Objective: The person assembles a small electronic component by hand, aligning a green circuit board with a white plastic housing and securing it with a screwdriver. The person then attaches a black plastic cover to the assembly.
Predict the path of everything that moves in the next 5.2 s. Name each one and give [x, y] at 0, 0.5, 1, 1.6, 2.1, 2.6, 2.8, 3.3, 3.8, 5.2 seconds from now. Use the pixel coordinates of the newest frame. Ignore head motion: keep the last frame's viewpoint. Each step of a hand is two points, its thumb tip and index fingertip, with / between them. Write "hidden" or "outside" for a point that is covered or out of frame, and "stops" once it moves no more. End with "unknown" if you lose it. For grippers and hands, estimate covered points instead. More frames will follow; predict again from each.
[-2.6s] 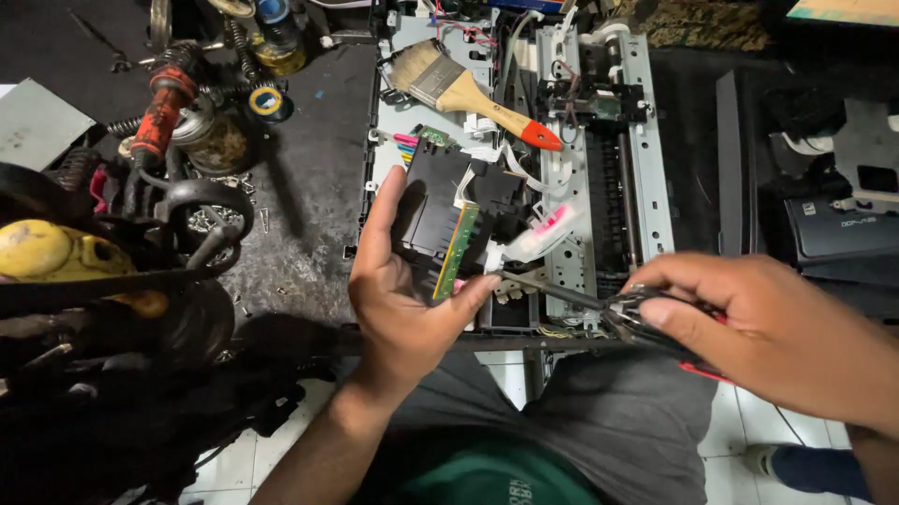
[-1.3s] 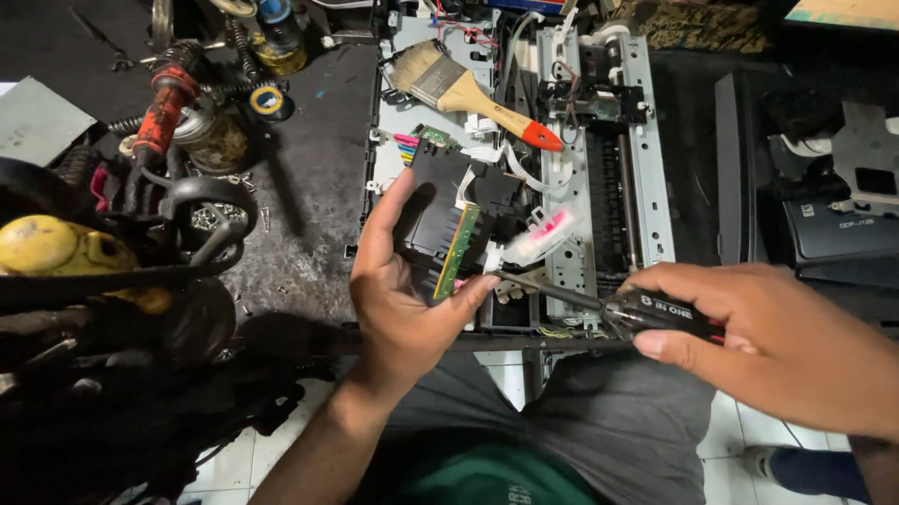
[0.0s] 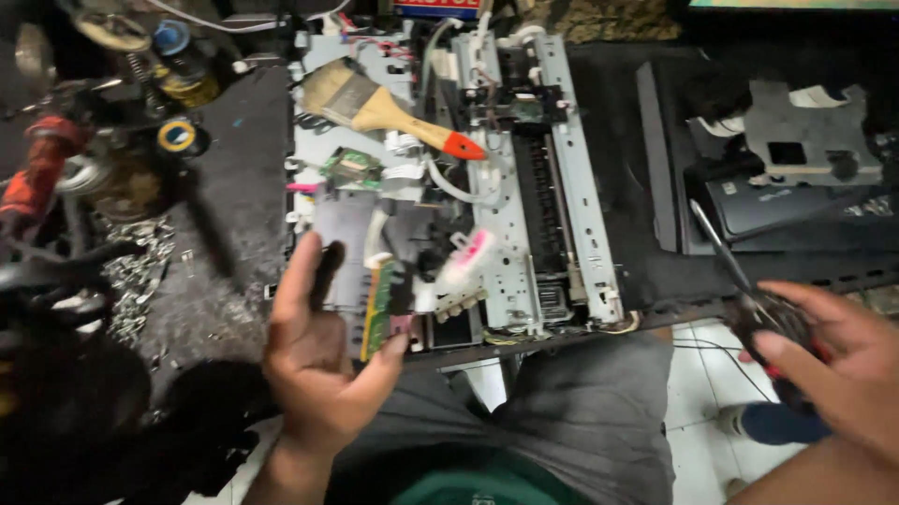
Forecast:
black and red screwdriver: [766, 316] [647, 244] [642, 263] stops
black plastic housing assembly with white ink part: [368, 255] [353, 242] [339, 236] [336, 235] [337, 234] [367, 258] [355, 270] [377, 295] [401, 283] [418, 283]
narrow green circuit board: [377, 309] [359, 296] [333, 273] [338, 275] [336, 276] [390, 299] [398, 306] [452, 335] [465, 334] [517, 347]
small metal bracket: [458, 304] [458, 304] [458, 304] [462, 303] [513, 278] [521, 280] stops
left hand: [404, 325]/[310, 242] [366, 355]/[287, 242] [324, 331]/[272, 226] [327, 335]/[275, 230] [324, 330]/[279, 230] [351, 350]/[321, 272] [361, 345]/[333, 300] [408, 380]/[418, 385] [391, 328]/[302, 228] [442, 333]/[369, 224]
right hand: [756, 331]/[756, 288] [633, 266]/[656, 231] [671, 259]/[695, 226] [497, 287]/[496, 305] [536, 293]/[537, 282] [447, 374]/[465, 275] [420, 354]/[441, 263] [437, 348]/[448, 258] [447, 350]/[460, 257] [488, 333]/[501, 324]

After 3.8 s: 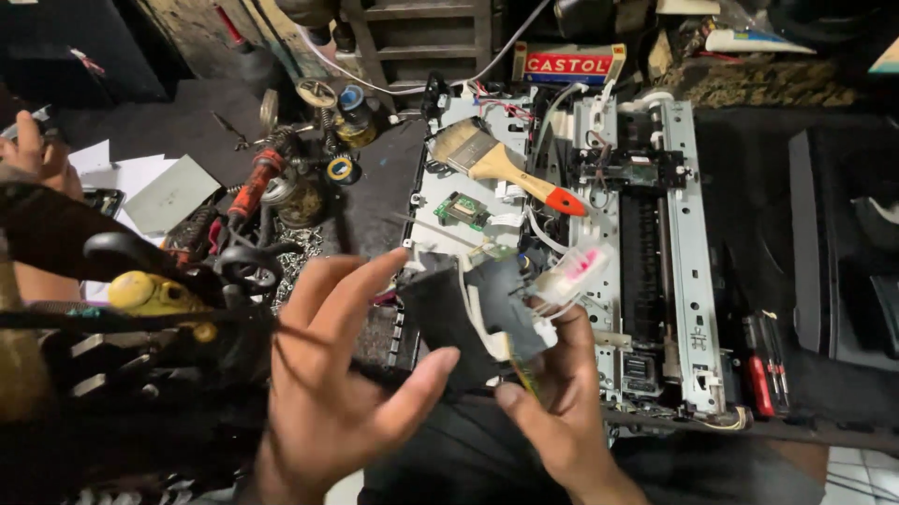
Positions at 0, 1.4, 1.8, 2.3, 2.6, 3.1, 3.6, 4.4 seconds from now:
black plastic housing assembly with white ink part: [475, 316] [486, 317] [480, 317] [480, 318] [493, 318] [505, 328] [515, 335] [522, 349]
narrow green circuit board: [524, 376] [571, 400] [574, 400] [578, 400] [588, 405] hidden hidden [576, 438]
left hand: [452, 350]/[399, 254] [496, 366]/[452, 259] [492, 365]/[451, 261] [497, 362]/[453, 263] [493, 354]/[466, 274] [496, 361]/[498, 288] [511, 356]/[506, 301] [527, 383]/[504, 331]
right hand: [503, 385]/[534, 303] [545, 379]/[559, 374] [573, 382]/[532, 366] [541, 377]/[515, 350] [559, 364]/[521, 352] [564, 357]/[537, 356] [538, 366]/[558, 373] [555, 386]/[554, 420]

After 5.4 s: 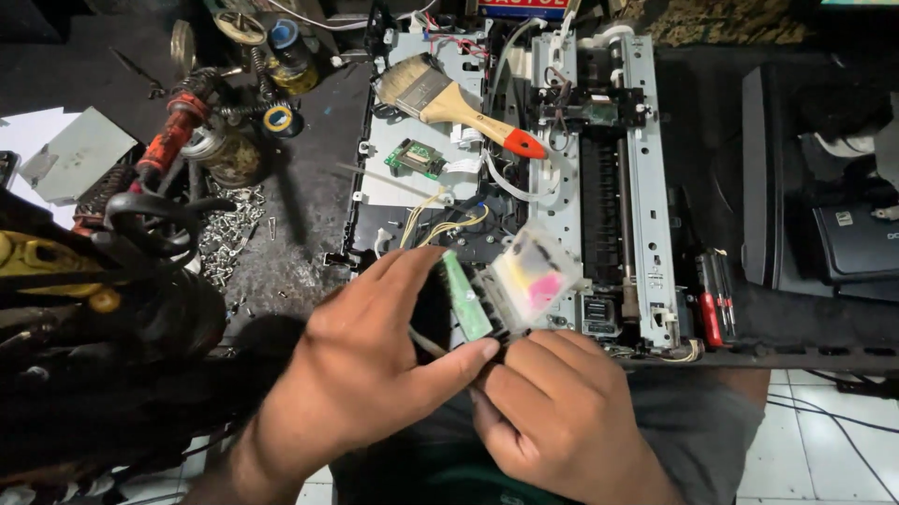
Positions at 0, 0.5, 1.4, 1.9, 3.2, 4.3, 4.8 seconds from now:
black plastic housing assembly with white ink part: [475, 302] [423, 305] [397, 295] [387, 293] stops
narrow green circuit board: hidden hidden [462, 328] [430, 296] [421, 300] [419, 299] [414, 306]
left hand: [485, 346]/[437, 251] [412, 360]/[380, 250] [380, 349]/[371, 239] [367, 345]/[369, 241] [359, 340]/[370, 238] [356, 333]/[361, 234] [361, 337]/[361, 240]
right hand: [482, 358]/[515, 412] [466, 376]/[460, 372] [444, 337]/[419, 350] [427, 346]/[394, 248] [416, 365]/[406, 259] [421, 359]/[416, 305] [408, 369]/[433, 322]

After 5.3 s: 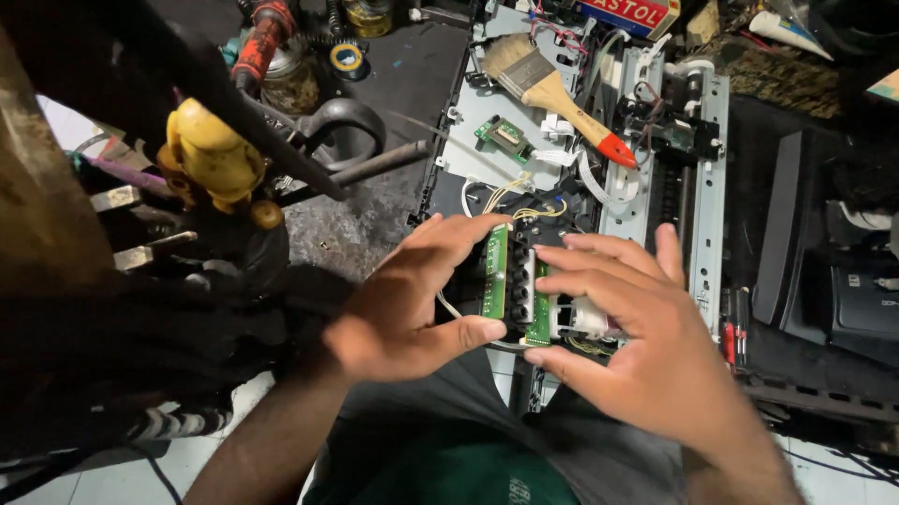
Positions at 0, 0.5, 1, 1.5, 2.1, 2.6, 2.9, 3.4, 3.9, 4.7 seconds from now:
left hand: [498, 327]/[501, 219] [498, 320]/[499, 216] [494, 315]/[494, 212] [490, 325]/[495, 218] [497, 329]/[500, 222] [503, 318]/[502, 214] [503, 311]/[504, 211] [503, 304]/[498, 209] [511, 298]/[501, 208] [503, 304]/[511, 212]
right hand: [526, 362]/[536, 298] [533, 357]/[542, 287] [537, 347]/[567, 300] [529, 346]/[576, 318] [521, 346]/[547, 325] [536, 347]/[553, 300] [534, 339]/[546, 286] [534, 339]/[545, 288] [534, 341]/[538, 286] [534, 371]/[541, 303]

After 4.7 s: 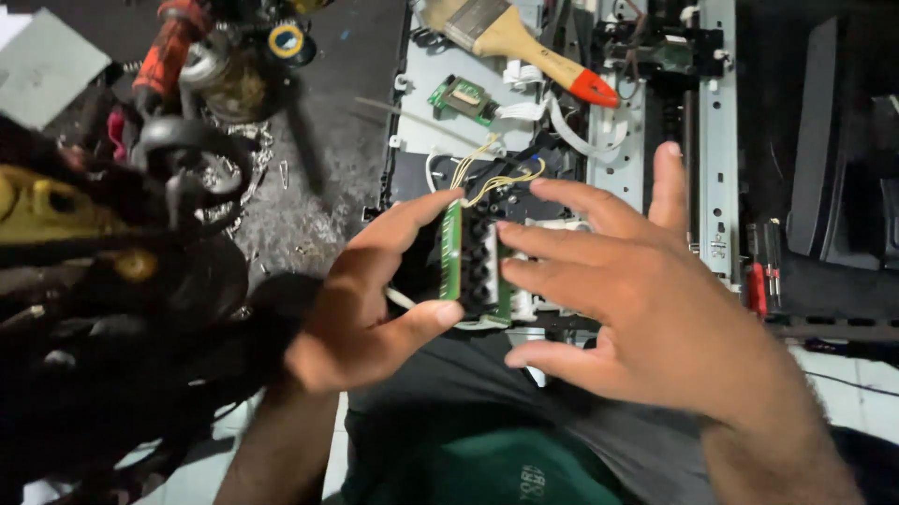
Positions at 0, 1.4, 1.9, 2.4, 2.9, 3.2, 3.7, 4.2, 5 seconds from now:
black plastic housing assembly with white ink part: [475, 261] [466, 247] [467, 244] [473, 246] [471, 247] [473, 249] [472, 257] [473, 257] [475, 246]
narrow green circuit board: [503, 281] [497, 264] [500, 262] [500, 265] [499, 266] [498, 267] [509, 273] [513, 273] [506, 267]
left hand: [456, 303]/[458, 194] [444, 280]/[445, 182] [443, 278]/[447, 183] [450, 280]/[452, 188] [446, 279]/[452, 187] [448, 278]/[456, 189] [450, 294]/[457, 189] [445, 293]/[447, 189] [450, 277]/[449, 187]
right hand: [510, 366]/[508, 291] [515, 312]/[525, 250] [532, 290]/[505, 253] [506, 329]/[503, 255] [498, 331]/[499, 254] [501, 325]/[492, 236] [537, 293]/[533, 275] [584, 272]/[594, 295] [505, 323]/[496, 256]

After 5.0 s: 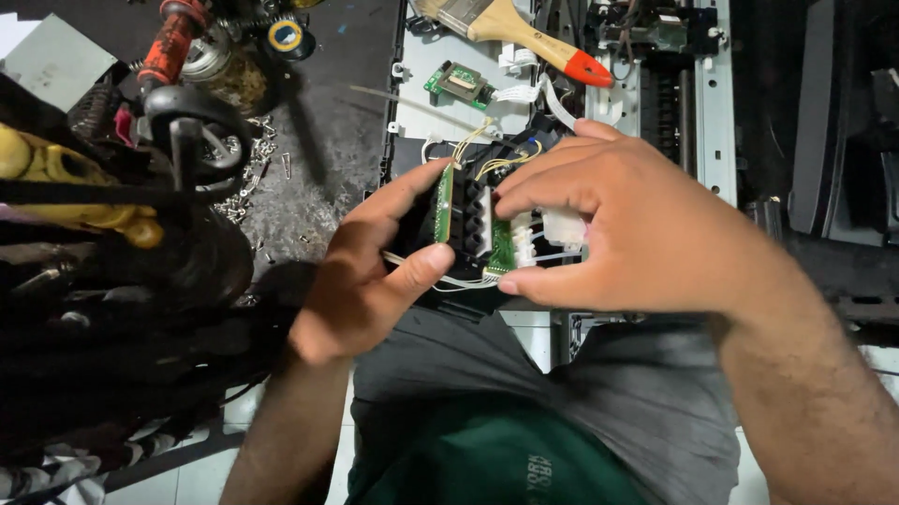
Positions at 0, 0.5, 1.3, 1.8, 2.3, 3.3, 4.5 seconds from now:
black plastic housing assembly with white ink part: [471, 219] [465, 216] [476, 222] [475, 221] [469, 223] [474, 231] [487, 265]
narrow green circuit board: [501, 238] [497, 239] [507, 247] [507, 246] [498, 255] [501, 251] [515, 273]
left hand: [446, 248]/[445, 163] [444, 251]/[445, 161] [462, 251]/[449, 163] [462, 246]/[447, 164] [456, 254]/[447, 164] [450, 270]/[450, 165] [470, 320]/[453, 196]
right hand: [501, 293]/[492, 229] [498, 292]/[486, 225] [508, 298]/[506, 235] [509, 299]/[499, 226] [501, 301]/[516, 183] [525, 326]/[511, 233] [526, 331]/[526, 272]

